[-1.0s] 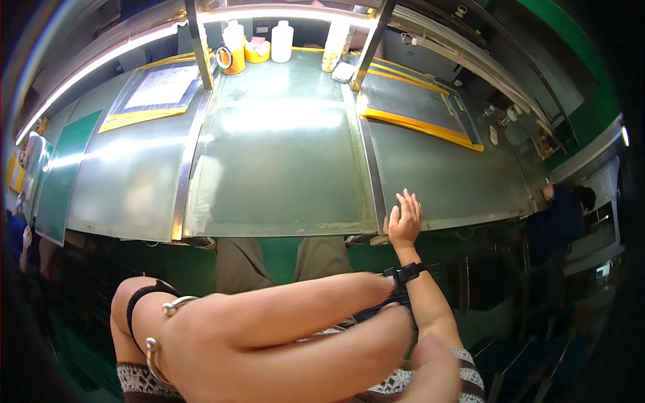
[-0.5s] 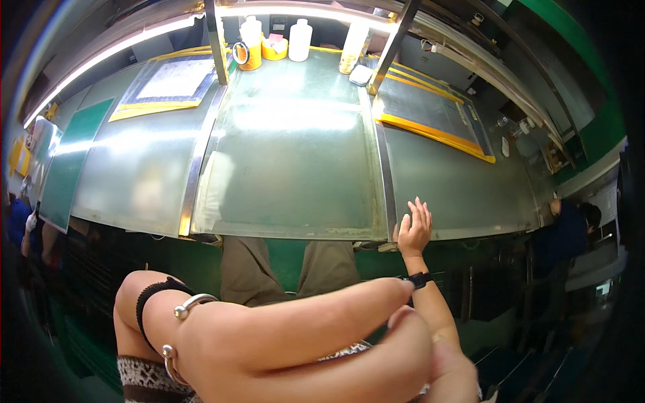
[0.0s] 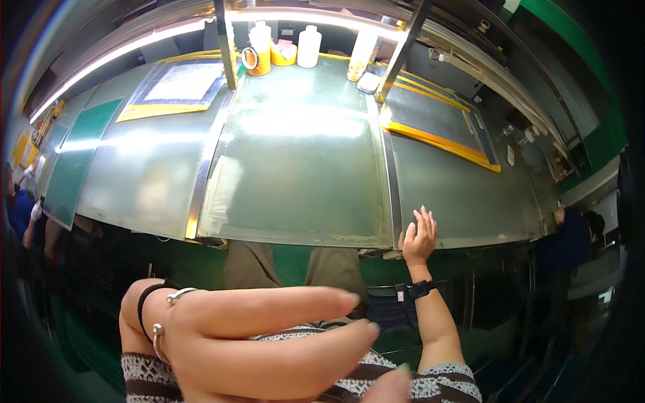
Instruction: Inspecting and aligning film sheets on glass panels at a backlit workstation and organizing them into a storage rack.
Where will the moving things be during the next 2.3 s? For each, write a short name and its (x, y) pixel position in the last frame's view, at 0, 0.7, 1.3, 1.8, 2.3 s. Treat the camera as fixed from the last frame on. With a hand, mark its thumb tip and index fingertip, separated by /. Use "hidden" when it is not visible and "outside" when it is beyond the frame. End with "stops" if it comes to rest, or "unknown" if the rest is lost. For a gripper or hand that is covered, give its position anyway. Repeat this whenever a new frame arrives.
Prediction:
left hand: (365, 366)/(359, 374) (413, 349)/(412, 374) (281, 298)/(272, 287) (261, 277)/(256, 272) (264, 304)/(258, 318)
right hand: (412, 225)/(416, 211) (415, 227)/(418, 214) (404, 225)/(409, 214) (403, 223)/(408, 212) (379, 224)/(380, 216)

